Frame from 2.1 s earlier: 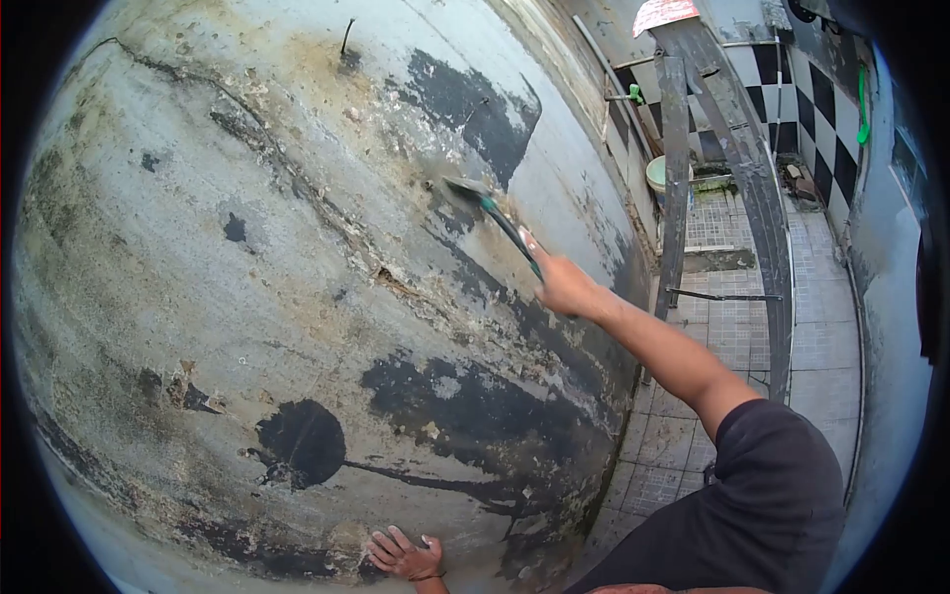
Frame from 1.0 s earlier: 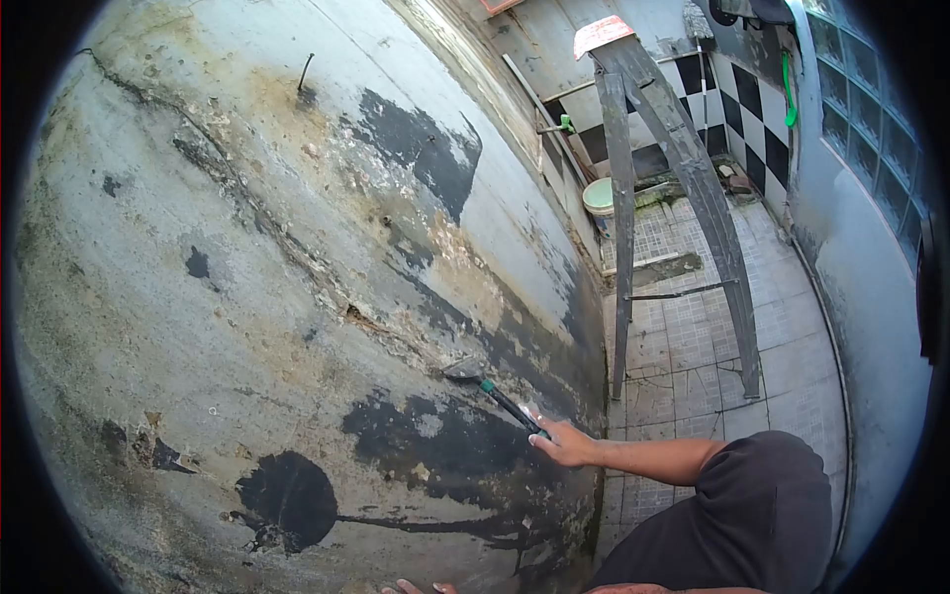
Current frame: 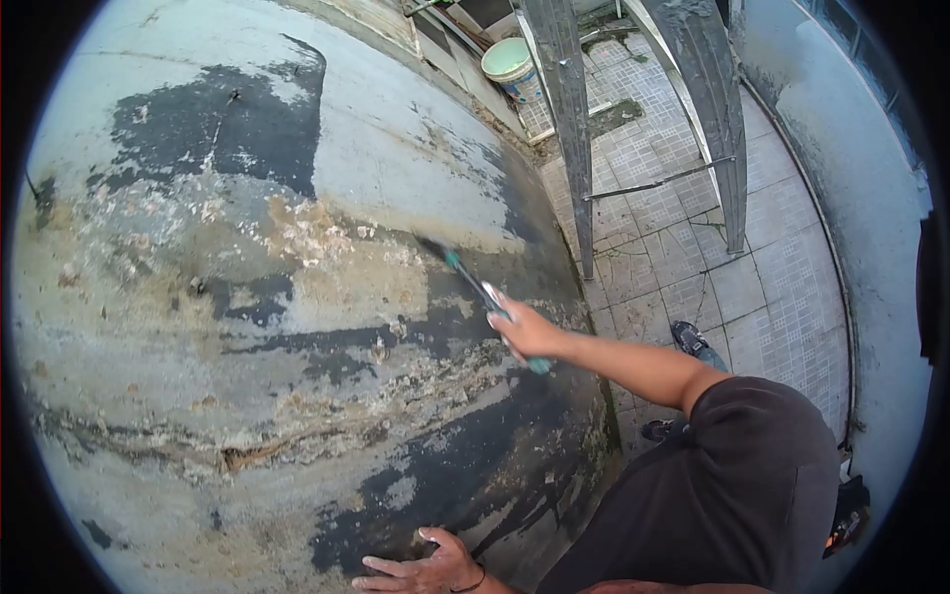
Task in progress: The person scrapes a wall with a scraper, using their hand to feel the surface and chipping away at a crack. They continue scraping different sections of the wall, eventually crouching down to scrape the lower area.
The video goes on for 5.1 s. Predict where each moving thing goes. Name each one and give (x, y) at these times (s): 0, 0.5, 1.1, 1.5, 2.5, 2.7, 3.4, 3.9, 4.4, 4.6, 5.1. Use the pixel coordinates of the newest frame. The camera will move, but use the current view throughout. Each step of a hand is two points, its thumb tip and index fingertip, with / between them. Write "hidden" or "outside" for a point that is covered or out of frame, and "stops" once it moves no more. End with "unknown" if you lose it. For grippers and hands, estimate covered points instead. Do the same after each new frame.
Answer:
scraper with green and black handle: (473, 282) (496, 253) (520, 271) (519, 320) (530, 433) (530, 429) (580, 484) (498, 472) (446, 475) (430, 504) (472, 492)
right hand: (492, 316)/(490, 284) (506, 275)/(504, 261) (528, 291)/(527, 283) (534, 343)/(533, 319) (552, 465)/(544, 426) (556, 461)/(545, 422) (677, 472)/(643, 447) (579, 451)/(573, 440) (529, 444)/(517, 432) (517, 464)/(502, 449) (534, 458)/(516, 442)

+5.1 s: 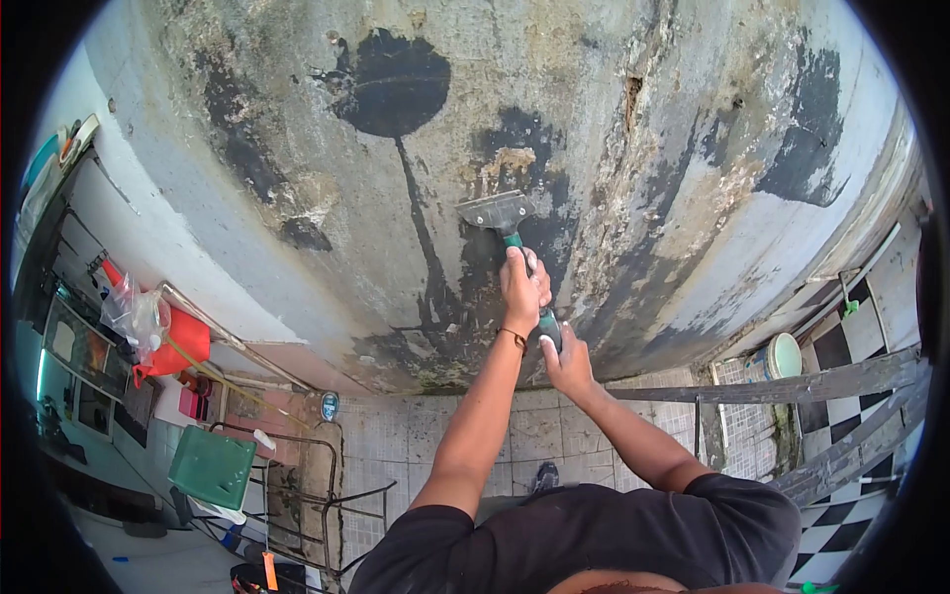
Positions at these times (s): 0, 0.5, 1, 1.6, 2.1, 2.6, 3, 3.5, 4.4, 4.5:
scraper with green and black handle: (524, 267) (473, 171) (484, 191) (528, 211) (530, 297) (548, 249) (505, 308) (474, 328) (447, 330) (439, 337)
left hand: (503, 235)/(529, 253) (453, 152)/(485, 177) (468, 139)/(492, 175) (520, 234)/(537, 263) (531, 308)/(550, 327) (530, 253)/(558, 245) (507, 308)/(516, 309) (493, 333)/(496, 343) (458, 325)/(464, 334) (453, 333)/(459, 338)
right hand: (541, 326)/(552, 313) (505, 283)/(518, 271) (490, 282)/(500, 274) (525, 306)/(528, 298) (549, 365)/(554, 348) (603, 265)/(609, 248) (519, 315)/(520, 311) (486, 343)/(481, 335) (449, 344)/(446, 336) (450, 348)/(447, 341)

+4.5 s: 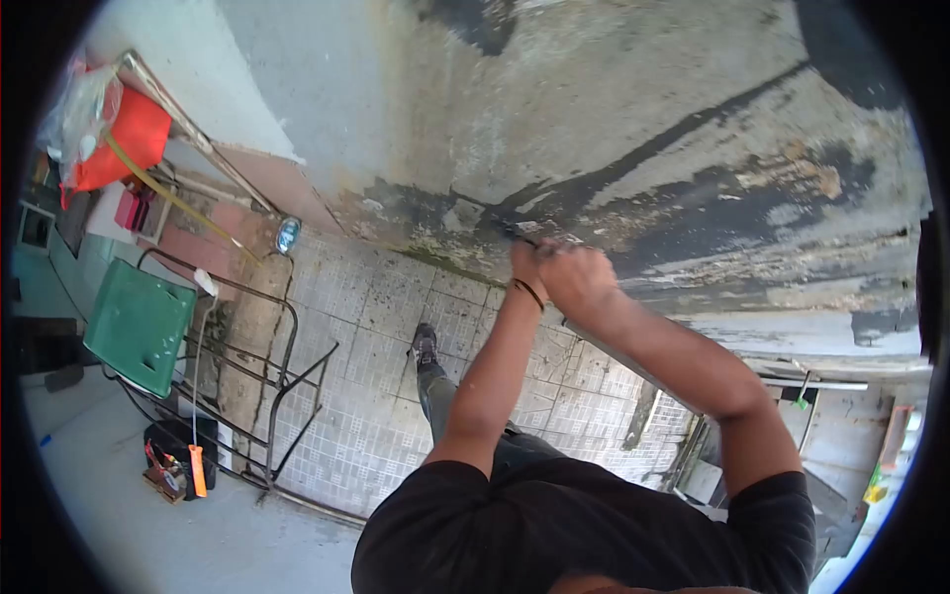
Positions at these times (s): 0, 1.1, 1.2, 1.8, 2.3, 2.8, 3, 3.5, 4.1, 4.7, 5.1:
scraper with green and black handle: (525, 239) (626, 261) (649, 257) (699, 281) (790, 274) (703, 305) (708, 300) (855, 269) hidden hidden hidden
left hand: (528, 234)/(538, 246) (617, 255)/(640, 258) (638, 251)/(664, 254) (679, 259)/(706, 259) (779, 256)/(785, 268) (743, 322)/(736, 308) (813, 275)/(837, 250) unknown
right hand: (558, 274)/(555, 261) (679, 295)/(663, 269) (714, 294)/(699, 265) (750, 323)/(745, 305) (827, 341)/(834, 314) (692, 350)/(687, 345) (696, 336)/(688, 331) (815, 324)/(782, 327) unknown

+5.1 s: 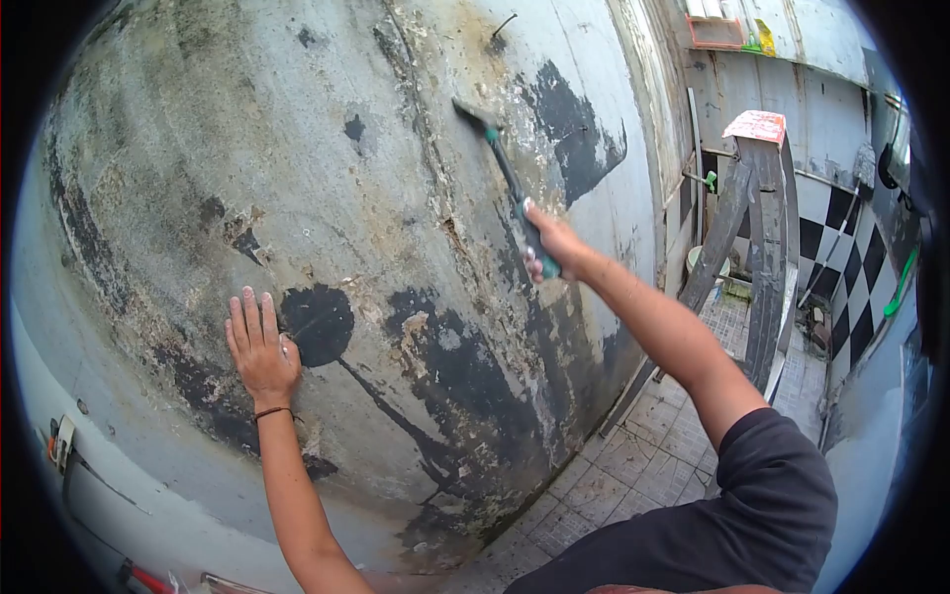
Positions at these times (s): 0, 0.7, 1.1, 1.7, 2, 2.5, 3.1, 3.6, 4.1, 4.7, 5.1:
scraper with green and black handle: (506, 171) (511, 176) (530, 182) (534, 175) (555, 181) (566, 281) (583, 297) hidden hidden (616, 342) (620, 375)
left hand: (278, 337)/(264, 292) (275, 336)/(264, 295) (274, 336)/(263, 295) (274, 336)/(265, 296) (274, 332)/(265, 293) (298, 327)/(277, 291) (320, 329)/(279, 293) unknown
right hand: (527, 202)/(526, 235) (527, 193)/(522, 226) (550, 205)/(543, 239) (550, 196)/(543, 229) (566, 197)/(557, 229) (572, 303)/(558, 329) (592, 306)/(577, 328) unknown

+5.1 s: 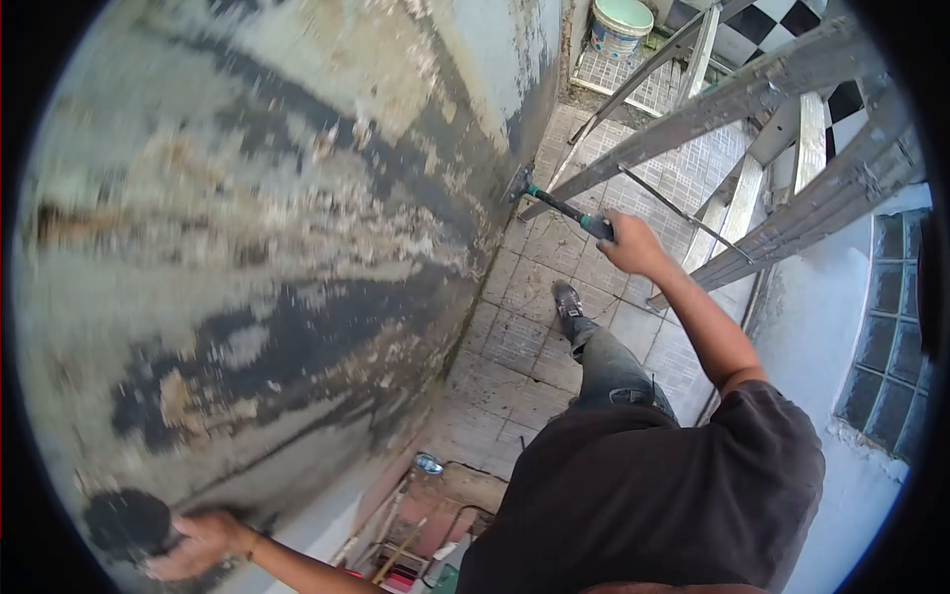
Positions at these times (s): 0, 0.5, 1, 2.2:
scraper with green and black handle: (561, 206) (431, 257) (418, 218) (486, 235)
left hand: (164, 509)/(149, 559) (155, 481)/(138, 506) (188, 509)/(164, 564) (175, 451)/(141, 505)
right hand: (602, 244)/(606, 227) (469, 241)/(474, 229) (445, 186)/(433, 163) (502, 226)/(500, 216)

